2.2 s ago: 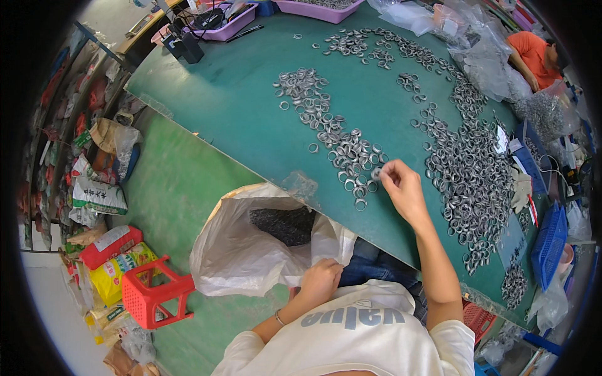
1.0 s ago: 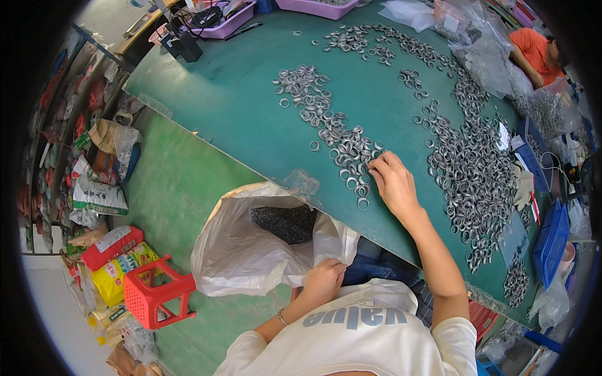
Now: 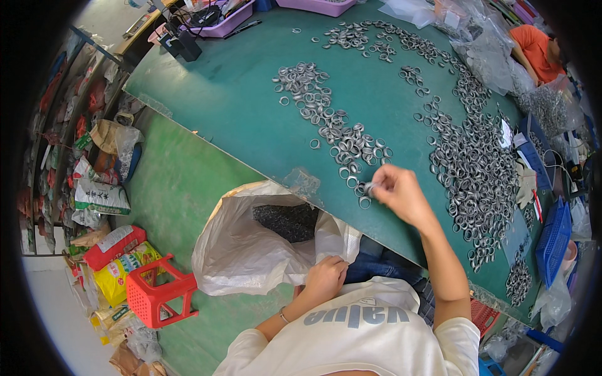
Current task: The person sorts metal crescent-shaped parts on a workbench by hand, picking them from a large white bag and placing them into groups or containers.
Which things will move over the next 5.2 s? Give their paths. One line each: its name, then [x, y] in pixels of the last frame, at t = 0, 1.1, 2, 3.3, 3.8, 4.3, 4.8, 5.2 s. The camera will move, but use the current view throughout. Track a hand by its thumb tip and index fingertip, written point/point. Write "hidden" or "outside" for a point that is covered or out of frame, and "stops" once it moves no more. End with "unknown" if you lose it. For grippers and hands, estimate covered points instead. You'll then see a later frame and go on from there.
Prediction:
silver metal ring: hidden [367, 188] [379, 173] [536, 137] hidden hidden hidden hidden
silver metal ring: hidden hidden hidden [374, 164] [384, 163] [389, 153] [350, 192] hidden
right hand: [371, 192]/[371, 187] [370, 188]/[372, 183] [380, 182]/[383, 177] [535, 138]/[537, 136] [385, 175]/[390, 166] [389, 158]/[394, 151] [354, 198]/[357, 191] [389, 164]/[389, 157]

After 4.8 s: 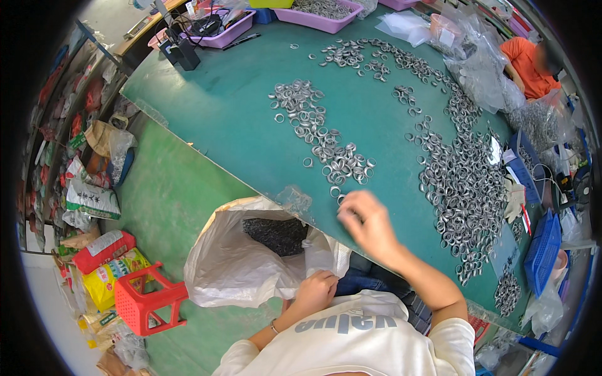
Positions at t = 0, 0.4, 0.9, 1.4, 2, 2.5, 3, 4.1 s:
silver metal ring: [369, 174] [375, 173] [365, 225] [372, 238] [377, 246] hidden hidden hidden
left hand: [334, 286]/[337, 281] [335, 285]/[337, 281] [355, 247]/[352, 218] [367, 251]/[370, 224] [371, 258]/[379, 233] [348, 251]/[353, 232] [332, 282]/[328, 270] [334, 284]/[336, 280]
right hand: [344, 216]/[347, 209] [378, 182]/[379, 177] [369, 234]/[373, 230] [372, 247]/[377, 243] [371, 258]/[378, 250] [451, 196]/[451, 196] [461, 157]/[460, 151] [362, 175]/[366, 170]

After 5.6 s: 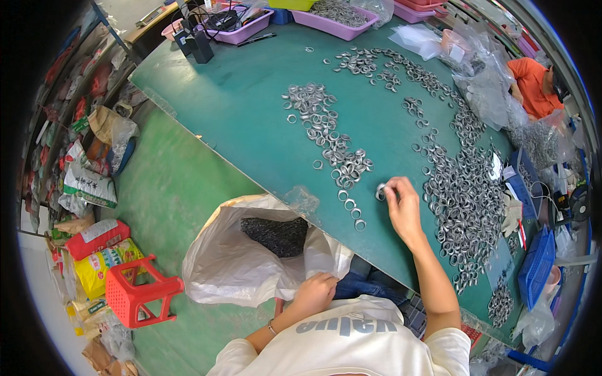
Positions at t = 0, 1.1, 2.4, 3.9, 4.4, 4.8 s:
large white woven sack: [260, 252] [258, 253] [266, 241] [254, 249] [265, 252] [260, 251]
silver metal ring: [381, 190] [279, 255] hidden hidden hidden hidden
left hand: [333, 288]/[336, 282] [333, 288]/[336, 282] [322, 282]/[322, 278] [331, 282]/[329, 279] [336, 283]/[336, 280] [336, 283]/[336, 283]
right hand: [385, 191]/[388, 187] [317, 211]/[314, 201] [521, 218]/[519, 218] [519, 242]/[521, 240] [371, 176]/[373, 162] [383, 176]/[385, 173]

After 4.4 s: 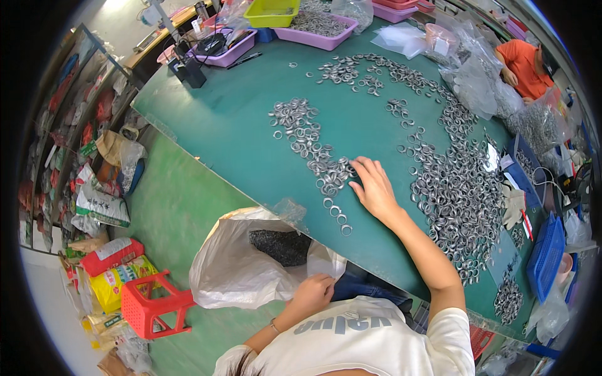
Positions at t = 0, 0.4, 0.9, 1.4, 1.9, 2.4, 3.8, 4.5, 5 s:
silver metal ring: hidden hidden hidden [346, 174] [308, 241] hidden hidden hidden hidden
silver metal ring: hidden hidden hidden hidden hidden hidden [347, 160] [356, 171] [287, 250]
right hand: [355, 182]/[355, 168] [367, 181]/[369, 177] [354, 192]/[357, 189] [355, 180]/[350, 173] [313, 238]/[311, 233] [349, 178]/[351, 175] [346, 169]/[345, 166] [353, 173]/[355, 172] [335, 186]/[336, 180]

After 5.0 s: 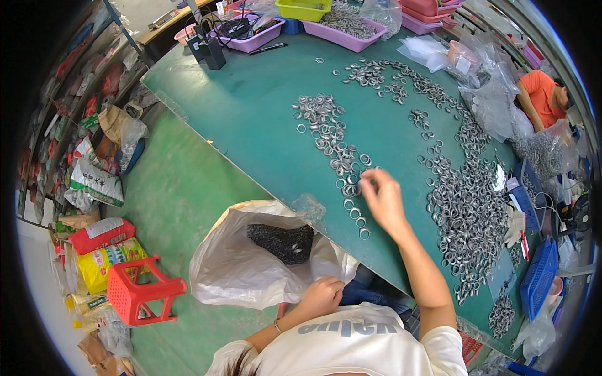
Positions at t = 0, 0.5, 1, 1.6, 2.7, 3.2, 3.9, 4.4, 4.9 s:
silver metal ring: hidden hidden hidden hidden [378, 171] [375, 159] [375, 159] [374, 160] [378, 163]
left hand: [340, 292]/[341, 289] [341, 292]/[342, 289] [341, 291]/[341, 289] [341, 291]/[341, 290] [341, 292]/[340, 290] [341, 293]/[342, 290] [312, 294]/[317, 291] [286, 254]/[287, 253] [290, 256]/[292, 255]
right hand: [357, 188]/[358, 182] [370, 180]/[375, 178] [376, 168]/[375, 161] [376, 170]/[377, 170] [379, 177]/[383, 173] [375, 166]/[378, 162] [373, 166]/[376, 162] [373, 167]/[377, 164] [376, 170]/[380, 166]

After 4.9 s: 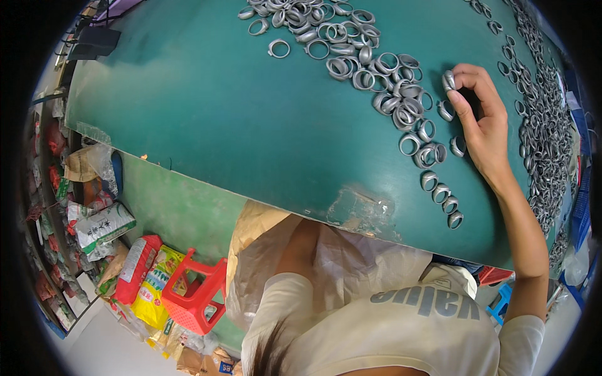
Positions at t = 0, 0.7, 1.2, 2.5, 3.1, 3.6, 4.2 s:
large white woven sack: [325, 263] [325, 263] [325, 263] [314, 267] [319, 316] [316, 316] [312, 319]
silver metal ring: [449, 81] [450, 84] [448, 82] [452, 88] [423, 267] hidden hidden
silver metal ring: [457, 146] [457, 146] [457, 146] [457, 146] [457, 146] [455, 143] [421, 242]
left hand: [325, 198]/[326, 195] [335, 195]/[335, 190] [339, 187]/[339, 181] [360, 220]/[354, 204] [389, 276]/[395, 260] [387, 276]/[395, 259] [392, 274]/[397, 264]
right hand: [448, 94]/[454, 86] [449, 96]/[453, 89] [448, 96]/[452, 88] [452, 97]/[443, 96] [425, 275]/[421, 266] [451, 147]/[458, 139] [417, 238]/[423, 231]

